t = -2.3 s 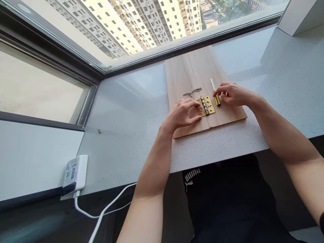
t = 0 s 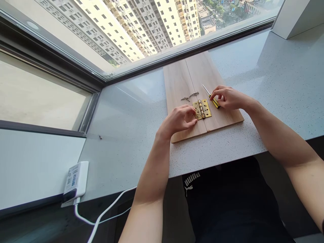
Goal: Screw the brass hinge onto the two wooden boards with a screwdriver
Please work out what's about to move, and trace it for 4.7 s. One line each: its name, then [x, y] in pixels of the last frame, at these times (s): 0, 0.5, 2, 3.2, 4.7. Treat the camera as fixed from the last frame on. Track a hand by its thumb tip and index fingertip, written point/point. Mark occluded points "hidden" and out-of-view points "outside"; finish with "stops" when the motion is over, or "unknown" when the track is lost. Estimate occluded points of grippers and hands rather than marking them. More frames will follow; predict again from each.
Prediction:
left hand: [195, 120]/[196, 115] [195, 119]/[196, 115] [195, 119]/[196, 115] [185, 114]/[187, 113] [197, 102]/[197, 104]
right hand: [217, 104]/[210, 104] [217, 104]/[210, 104] [217, 104]/[210, 104] [216, 102]/[208, 104] [212, 101]/[209, 99]

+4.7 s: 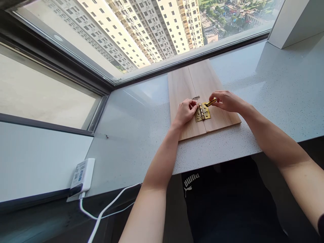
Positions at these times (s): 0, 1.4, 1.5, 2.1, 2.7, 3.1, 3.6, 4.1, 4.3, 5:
yellow and black screwdriver: [209, 104] [190, 88] [190, 88] [190, 89] [189, 91] stops
right hand: [212, 104]/[209, 103] [185, 86]/[180, 74] [185, 86]/[180, 74] [185, 85]/[180, 76] [185, 82]/[173, 76] [183, 87]/[172, 80] [183, 81]/[173, 77] [183, 84]/[171, 78] [182, 84]/[174, 76] [182, 89]/[171, 80]

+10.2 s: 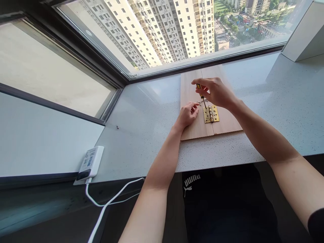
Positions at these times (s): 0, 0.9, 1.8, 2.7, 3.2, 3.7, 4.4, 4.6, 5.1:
yellow and black screwdriver: [201, 95] [210, 74] [209, 76] [205, 85] [204, 88] [203, 95] stops
small metal screw: hidden [196, 104] [204, 110] stops
left hand: [197, 109]/[200, 105] [195, 110]/[198, 112] [203, 112]/[205, 114] [205, 111]/[205, 107] stops
right hand: [197, 90]/[189, 86] [201, 64]/[195, 56] [198, 65]/[194, 58] [197, 78]/[191, 71] [195, 82]/[190, 75] [194, 88]/[192, 85] [197, 88]/[193, 86] [197, 88]/[194, 86] [199, 87]/[192, 86]

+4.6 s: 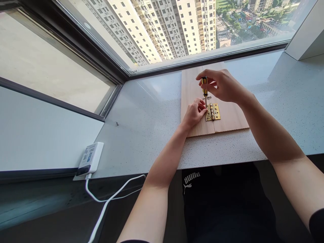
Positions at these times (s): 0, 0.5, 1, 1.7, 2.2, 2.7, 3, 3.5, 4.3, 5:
left hand: [206, 109]/[205, 106] [206, 110]/[205, 106] [206, 110]/[205, 106] [206, 109]/[206, 109] [206, 109]/[206, 109] [206, 110]/[206, 108] [198, 105]/[199, 103] stops
right hand: [199, 84]/[195, 83] [201, 83]/[194, 83] [204, 83]/[197, 82] [202, 83]/[197, 84] [197, 90]/[188, 83] [199, 87]/[189, 76] [200, 88]/[189, 78] [199, 88]/[188, 74] [201, 79]/[197, 80] [196, 88]/[187, 75]

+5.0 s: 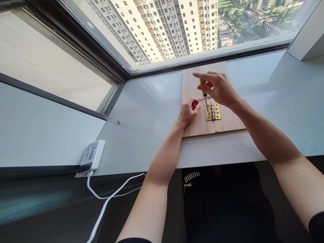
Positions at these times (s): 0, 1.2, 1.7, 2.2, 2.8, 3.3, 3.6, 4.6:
right hand: [197, 88]/[188, 74] [199, 84]/[189, 77] [199, 85]/[191, 75] [198, 85]/[192, 76] [196, 84]/[192, 76] [199, 84]/[195, 75] [197, 87]/[191, 79] [197, 88]/[191, 78]

